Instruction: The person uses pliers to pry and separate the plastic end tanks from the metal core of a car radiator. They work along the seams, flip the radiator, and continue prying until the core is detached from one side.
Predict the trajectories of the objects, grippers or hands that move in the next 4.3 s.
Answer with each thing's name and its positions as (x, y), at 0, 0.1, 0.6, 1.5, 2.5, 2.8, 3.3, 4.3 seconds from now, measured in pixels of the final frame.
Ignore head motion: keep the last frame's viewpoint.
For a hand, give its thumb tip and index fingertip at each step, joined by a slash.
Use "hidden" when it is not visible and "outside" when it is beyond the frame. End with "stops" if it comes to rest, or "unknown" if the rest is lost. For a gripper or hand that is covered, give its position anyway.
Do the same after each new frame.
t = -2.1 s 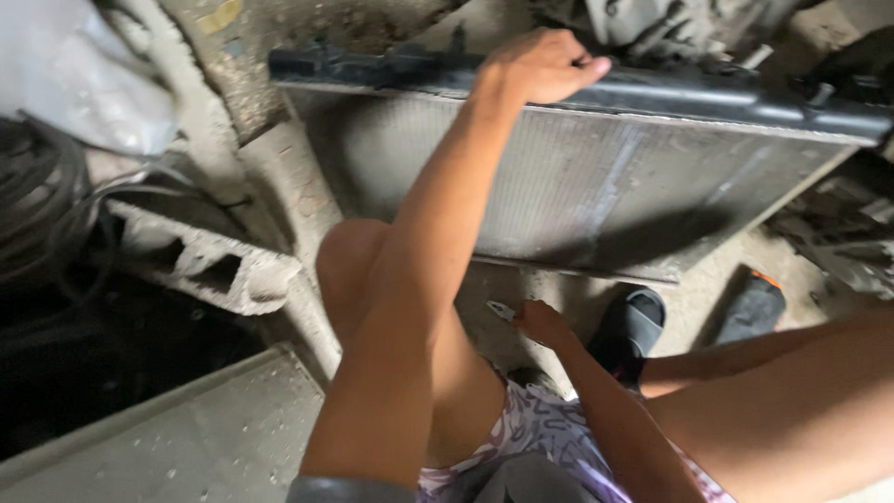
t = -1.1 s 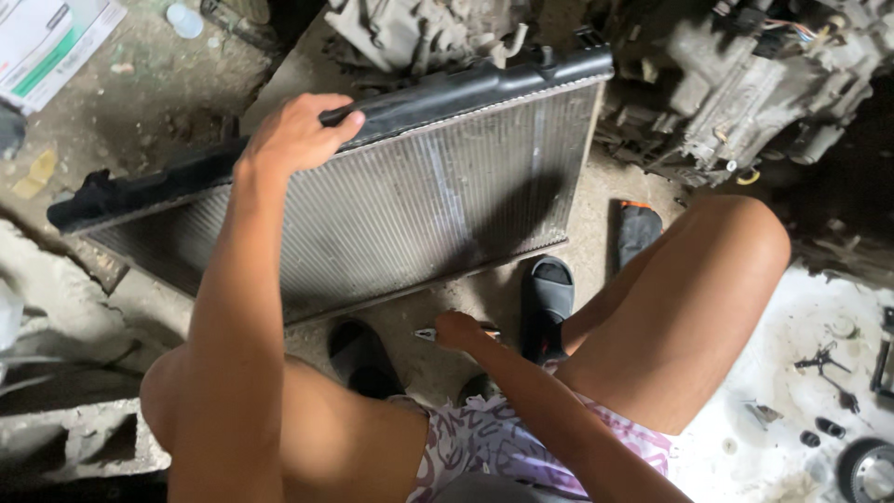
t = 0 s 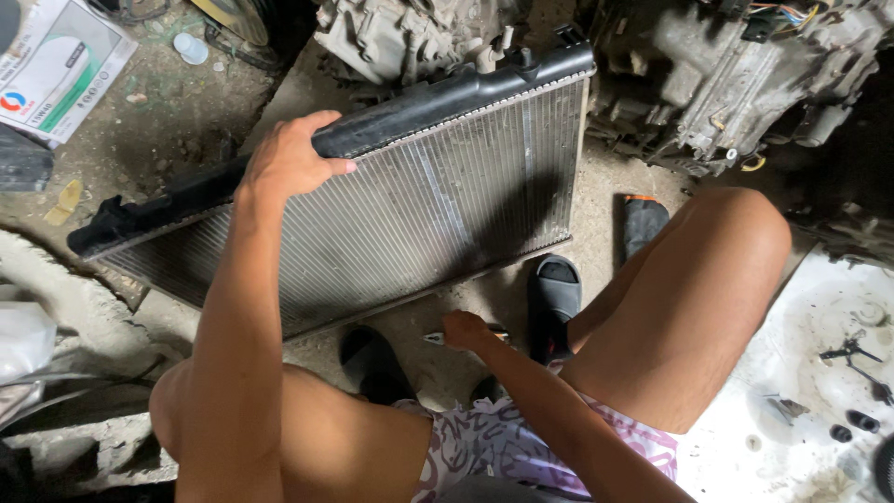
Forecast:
left hand: (352, 172)/(333, 113) (352, 172)/(333, 114) (353, 173)/(332, 117) (351, 174)/(330, 115) (343, 184)/(335, 123) (336, 185)/(324, 131) (345, 195)/(324, 132) (341, 195)/(322, 142)
right hand: (440, 335)/(445, 327) (440, 335)/(446, 328) (440, 335)/(449, 329) (442, 127)/(466, 63) (469, 145)/(468, 72) (407, 171)/(406, 93) (368, 184)/(345, 125) (364, 194)/(342, 135)

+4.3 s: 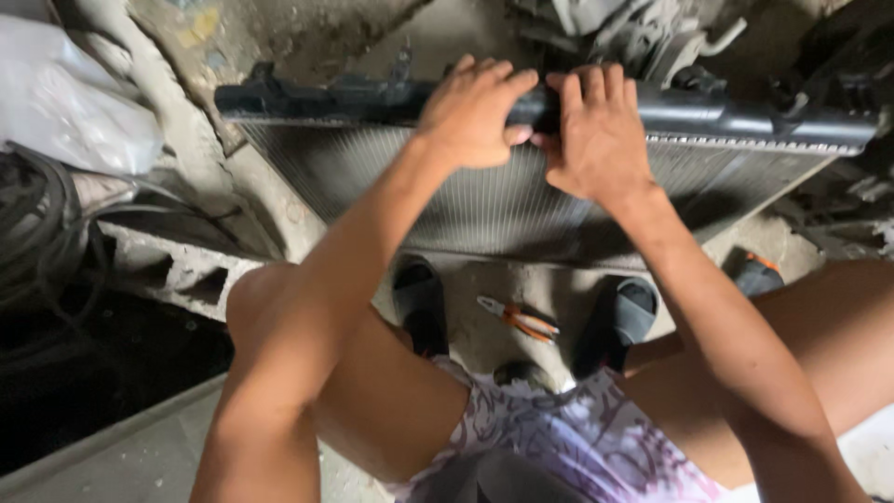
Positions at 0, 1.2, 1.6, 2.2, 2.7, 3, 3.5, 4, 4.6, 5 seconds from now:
car radiator with black plastic tank: (531, 175) (512, 179) (510, 187) (504, 192) (483, 199) (484, 198) (489, 197) (485, 197) (488, 179) (481, 180)
pliers with orange and black handles: (518, 317) (518, 317) (522, 319) (527, 308) (526, 293) (535, 238) (528, 167) (528, 155) (506, 210) (507, 209)
left hand: (512, 134)/(521, 71) (442, 81)/(410, 90) (443, 90)/(415, 106) (441, 89)/(418, 90) (436, 107)/(419, 124) (433, 98)/(422, 106) (438, 82)/(424, 88) (438, 80)/(429, 85) (436, 87)/(428, 84) (439, 89)/(428, 86)
right hand: (539, 144)/(556, 73) (539, 182)/(550, 137) (476, 339)/(479, 313) (498, 302)/(491, 283) (513, 311)/(531, 295) (559, 265)/(563, 241) (568, 190)/(553, 159) (543, 189)/(539, 167) (523, 184)/(501, 169) (496, 162)/(487, 142)

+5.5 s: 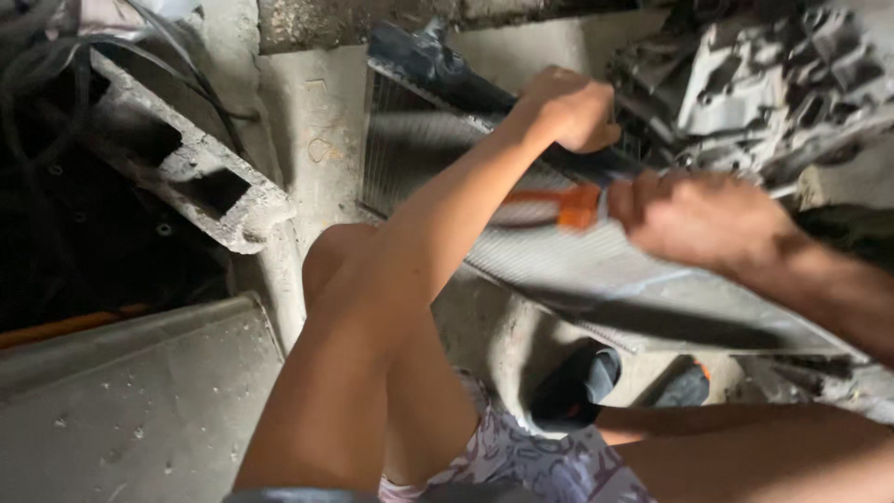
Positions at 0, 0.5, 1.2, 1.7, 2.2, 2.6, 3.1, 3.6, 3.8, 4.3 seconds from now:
pliers with orange and black handles: (562, 207) (576, 195) (593, 255) (589, 301) (610, 260) (625, 324) (642, 299) (667, 272) (689, 299) (667, 379)
right hand: (653, 214)/(650, 194) (676, 217)/(672, 208) (683, 243)/(675, 223) (675, 247)/(669, 238) (690, 271)/(688, 253) (703, 310)/(708, 279) (740, 291)/(722, 276) (755, 293)/(746, 276) (772, 305)/(746, 283) (758, 333)/(726, 315)

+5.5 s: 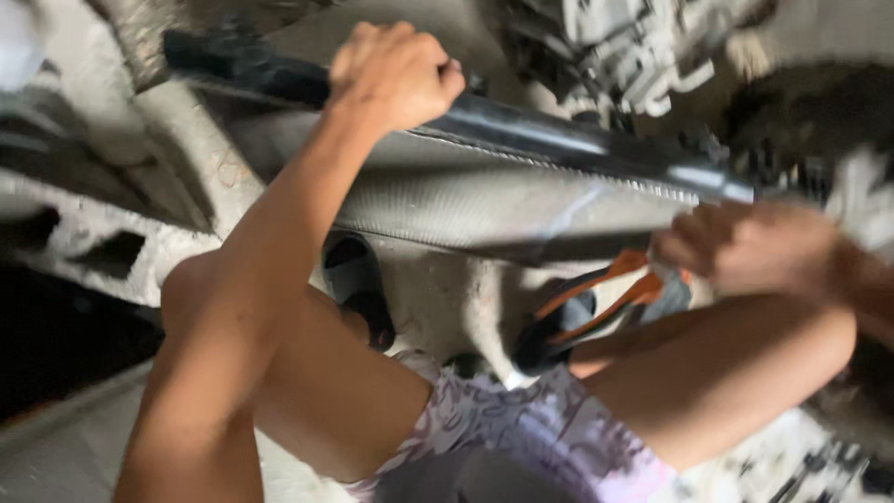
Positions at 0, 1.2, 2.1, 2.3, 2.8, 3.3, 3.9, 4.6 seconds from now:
pliers with orange and black handles: (620, 286) (540, 293) (517, 316) (525, 310) (513, 241) (540, 191) (536, 236) (570, 183)
left hand: (454, 69)/(434, 78) (448, 66)/(426, 77) (444, 62)/(422, 67) (445, 63)/(428, 68) (459, 63)/(433, 75) (475, 75)/(448, 75) (467, 80)/(439, 88) (466, 76)/(435, 86)
right hand: (704, 224)/(702, 207) (564, 334)/(560, 329) (505, 339)/(511, 333) (526, 330)/(550, 293) (552, 200)/(528, 197) (595, 176)/(552, 165) (575, 196)/(542, 188) (638, 186)/(611, 158)

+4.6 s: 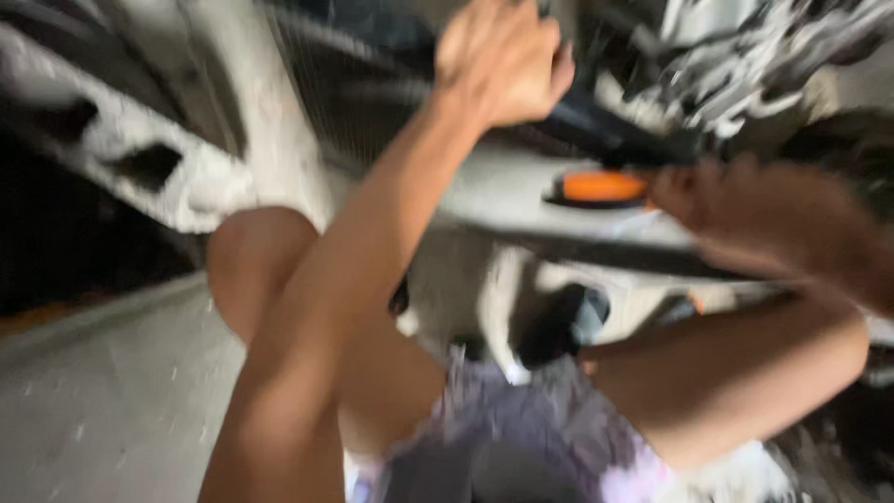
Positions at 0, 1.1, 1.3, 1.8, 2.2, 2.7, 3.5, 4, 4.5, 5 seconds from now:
pliers with orange and black handles: (631, 190) (663, 213) (674, 204) (564, 212) (560, 173) (533, 145) (510, 128) (525, 136) (539, 146) (555, 151)
left hand: (562, 64)/(526, 67) (561, 62)/(521, 68) (561, 59)/(522, 66) (556, 61)/(523, 67) (570, 61)/(544, 58) (558, 57)/(537, 54) (555, 54)/(545, 57) (553, 63)/(545, 68) (551, 59)/(542, 60) (547, 60)/(542, 59)
right hand: (698, 207)/(678, 175) (751, 230)/(718, 192) (748, 225)/(718, 192) (630, 183)/(602, 165) (626, 166)/(604, 141) (589, 163)/(585, 132) (564, 141)/(566, 120) (573, 161)/(573, 142) (586, 168)/(580, 138) (611, 190)/(598, 157)

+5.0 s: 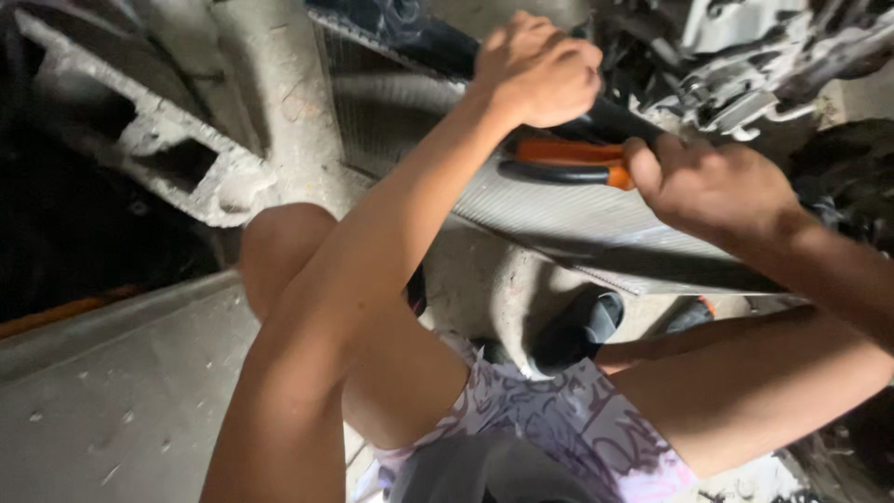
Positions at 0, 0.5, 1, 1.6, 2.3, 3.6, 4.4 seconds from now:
car radiator with black plastic tank: (584, 184) (582, 177) (585, 170) (580, 184) (591, 180) (614, 207) (620, 211)
pliers with orange and black handles: (598, 163) (610, 195) (623, 241) (669, 218) (646, 285) (616, 315) (616, 315)
left hand: (589, 72)/(581, 71) (599, 71)/(580, 73) (590, 71)/(576, 70) (567, 74)/(558, 69) (540, 70)/(535, 66) (552, 91)/(563, 18) (597, 140)/(553, 154)
right hand: (653, 203)/(640, 170) (654, 220)/(638, 189) (657, 211)/(664, 179) (699, 247)/(699, 228) (681, 305)/(679, 278) (757, 213)/(772, 176) (729, 218)/(733, 183)

